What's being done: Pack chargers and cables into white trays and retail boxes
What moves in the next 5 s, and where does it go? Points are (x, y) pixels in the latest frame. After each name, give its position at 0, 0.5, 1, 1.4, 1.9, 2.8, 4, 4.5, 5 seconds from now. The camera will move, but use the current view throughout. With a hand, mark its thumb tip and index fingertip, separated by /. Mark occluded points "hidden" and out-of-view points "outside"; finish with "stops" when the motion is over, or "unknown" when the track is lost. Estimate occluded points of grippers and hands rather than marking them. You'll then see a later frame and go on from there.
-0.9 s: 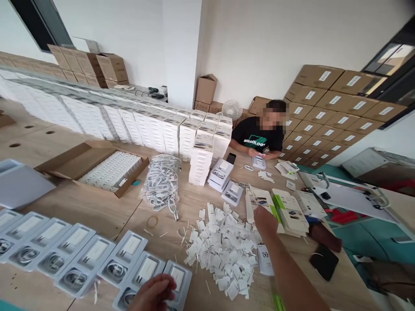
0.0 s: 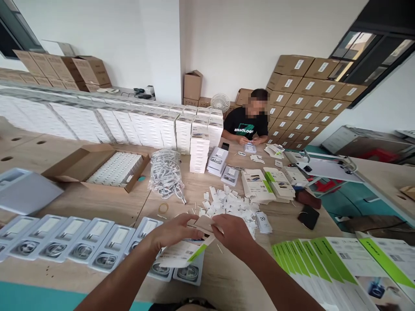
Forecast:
white and green retail box: (186, 246) (192, 244) (200, 244) (194, 246) (176, 237) (183, 222) (210, 234) stops
small white plastic hang tab: hidden hidden hidden hidden hidden (252, 229) (224, 218) stops
left hand: (203, 233)/(205, 223) (202, 223)/(201, 231) (207, 236)/(202, 237) (203, 228)/(196, 234) (173, 216)/(172, 215) (178, 218)/(177, 219) (221, 217)/(211, 229) (220, 216)/(210, 226) (219, 212)/(209, 222)
right hand: (216, 225)/(214, 224) (216, 229)/(219, 231) (217, 239)/(206, 238) (222, 237)/(219, 241) (251, 241)/(250, 243) (250, 230)/(251, 234) (230, 220)/(226, 216) (227, 217)/(227, 218) (229, 215)/(229, 214)

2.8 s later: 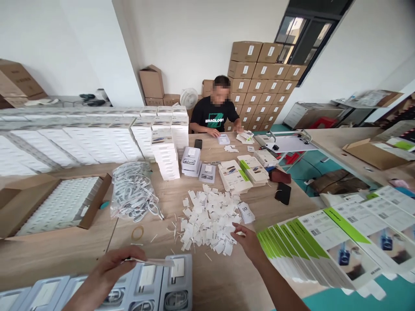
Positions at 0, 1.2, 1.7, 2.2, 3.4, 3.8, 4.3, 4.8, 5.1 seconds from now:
white and green retail box: (146, 262) (173, 276) (172, 273) (173, 275) hidden (161, 279) (169, 264) (187, 269) (185, 275)
small white plastic hang tab: (233, 229) (190, 244) (190, 241) (192, 237) hidden (182, 280) (198, 228) (186, 234) (185, 233)
left hand: (136, 259)/(137, 260) (186, 245)/(175, 266) (187, 241)/(174, 261) (186, 236)/(175, 254) unknown
right hand: (232, 231)/(234, 234) (198, 243)/(192, 241) (195, 239)/(196, 241) (199, 234)/(199, 233) unknown

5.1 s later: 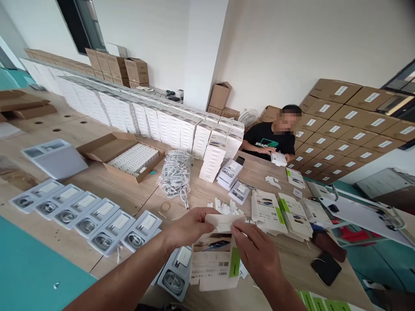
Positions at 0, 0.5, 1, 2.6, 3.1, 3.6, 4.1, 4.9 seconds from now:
white and green retail box: (216, 255) (213, 252) (219, 249) (199, 248) (195, 246) (212, 241) (206, 250) (189, 262)
left hand: (217, 230)/(225, 223) (222, 235)/(224, 223) (223, 237)/(226, 229) (186, 210)/(216, 236) unknown
right hand: (239, 237)/(230, 229) (235, 230)/(225, 223) (237, 230)/(237, 214) (231, 217)/(233, 217) (210, 225)/(216, 231) (226, 231)/(216, 237) (228, 238)/(229, 216) (222, 229)/(221, 229)

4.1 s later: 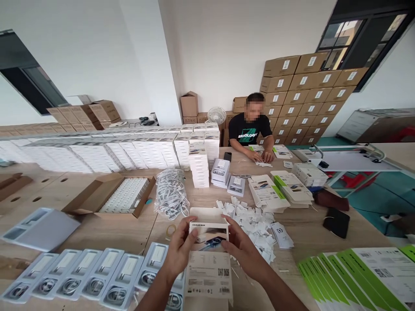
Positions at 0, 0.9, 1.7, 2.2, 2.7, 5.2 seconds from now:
white and green retail box: (209, 259) (193, 280) (194, 277) (193, 279) (190, 277) (184, 241)
left hand: (196, 229)/(196, 218) (196, 239)/(201, 237) (200, 238)/(203, 220) (202, 240)/(207, 229) (193, 229)/(197, 226) (173, 253)/(173, 245)
right hand: (225, 239)/(222, 216) (218, 232)/(219, 232) (217, 236)/(222, 244) (217, 240)/(220, 248) (219, 238)/(207, 235) (289, 203)/(287, 199)

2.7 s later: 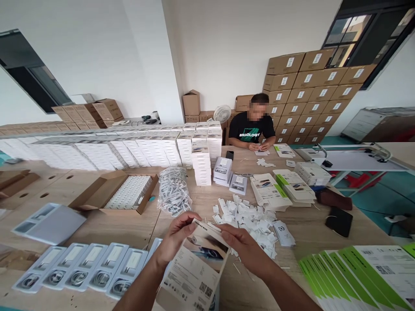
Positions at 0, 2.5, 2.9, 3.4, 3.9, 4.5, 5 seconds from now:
white and green retail box: (195, 270) (187, 237) (182, 244) (159, 281) outside (154, 282) (186, 268)
white tray with charger and cable: (206, 284) (206, 284) (206, 284) (206, 284) (204, 286) (210, 259) (222, 245)
left hand: (197, 224)/(201, 221) (177, 248)/(176, 240) (163, 247)/(168, 242) outside/(143, 292) outside (134, 305)/(142, 284) (171, 286)/(176, 266)
right hand: (222, 233)/(210, 230) (292, 201)/(290, 198) (273, 262)/(271, 252) (235, 284)/(230, 276) (213, 286)/(206, 267) (212, 264)/(220, 239) (228, 252)/(236, 227)

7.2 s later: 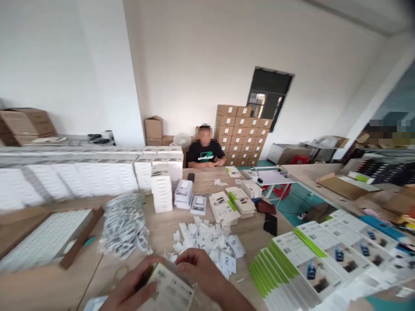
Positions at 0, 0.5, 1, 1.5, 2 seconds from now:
white and green retail box: (167, 292) (164, 291) (172, 276) (252, 247) (313, 253)
right hand: (176, 267)/(177, 264) (179, 255)/(179, 259) (192, 247)/(182, 244) (283, 258)/(277, 245) (324, 227)/(323, 221)

